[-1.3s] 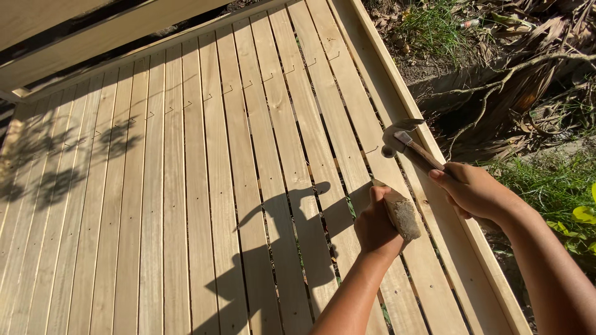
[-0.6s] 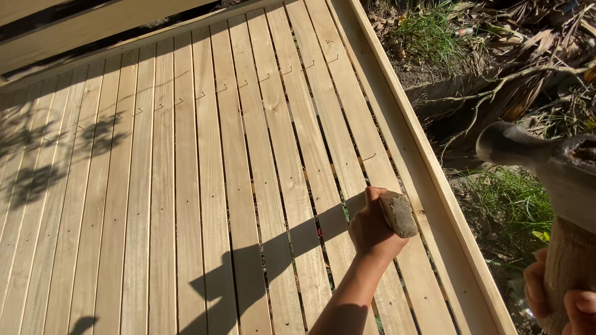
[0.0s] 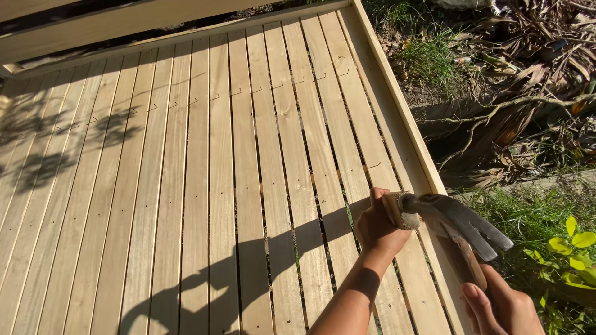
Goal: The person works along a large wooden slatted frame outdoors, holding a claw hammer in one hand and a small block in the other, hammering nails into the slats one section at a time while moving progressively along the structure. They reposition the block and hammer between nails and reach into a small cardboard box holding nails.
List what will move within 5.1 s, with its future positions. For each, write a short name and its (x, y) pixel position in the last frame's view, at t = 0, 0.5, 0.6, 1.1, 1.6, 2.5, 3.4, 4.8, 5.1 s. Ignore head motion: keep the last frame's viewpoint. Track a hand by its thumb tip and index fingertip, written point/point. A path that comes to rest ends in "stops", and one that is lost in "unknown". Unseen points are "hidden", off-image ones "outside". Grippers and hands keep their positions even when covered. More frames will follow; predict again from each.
claw hammer with wooden handle: (456, 242) (442, 193) (435, 184) (389, 174) (389, 171) (411, 190) (397, 172) (394, 330) outside
small wooden block: (397, 209) (391, 215) (391, 215) (391, 215) (391, 215) (404, 241) (238, 266) (243, 282) (244, 283)
left hand: (410, 214)/(387, 194) (345, 275)/(325, 238) (340, 293)/(323, 248) (340, 294)/(319, 259) (346, 290)/(326, 249) (421, 247)/(408, 227) (268, 267)/(274, 232) (273, 301)/(272, 278) (275, 299)/(277, 278)
right hand: (464, 283)/(463, 267) (440, 211)/(434, 224) (433, 206)/(431, 219) (388, 190)/(396, 204) (392, 184)/(402, 200) (413, 199)/(407, 212) (395, 183)/(406, 195) outside outside

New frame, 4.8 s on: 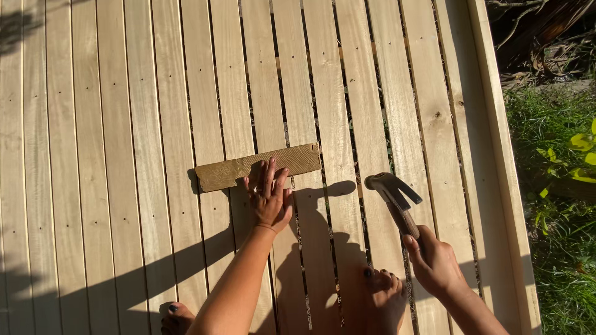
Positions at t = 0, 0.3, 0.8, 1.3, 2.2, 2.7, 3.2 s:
claw hammer with wooden handle: (402, 214) (381, 225) (383, 222) (362, 228) (384, 5) (381, 64) (373, 70)
small wooden block: (258, 167) (260, 169) (261, 167) (220, 174) (261, 134) stops
left hand: (286, 189)/(286, 167) (288, 187)/(290, 168) (288, 189)/(289, 168) (260, 175)/(234, 143) (289, 129)/(263, 104) (287, 132)/(263, 105) (294, 126)/(267, 102)
right hand: (408, 239)/(417, 245) (383, 243)/(394, 244) (393, 243)/(397, 228) (373, 243)/(373, 227) (383, 51)/(393, 62) (385, 72)/(382, 94) (375, 86)/(387, 96)

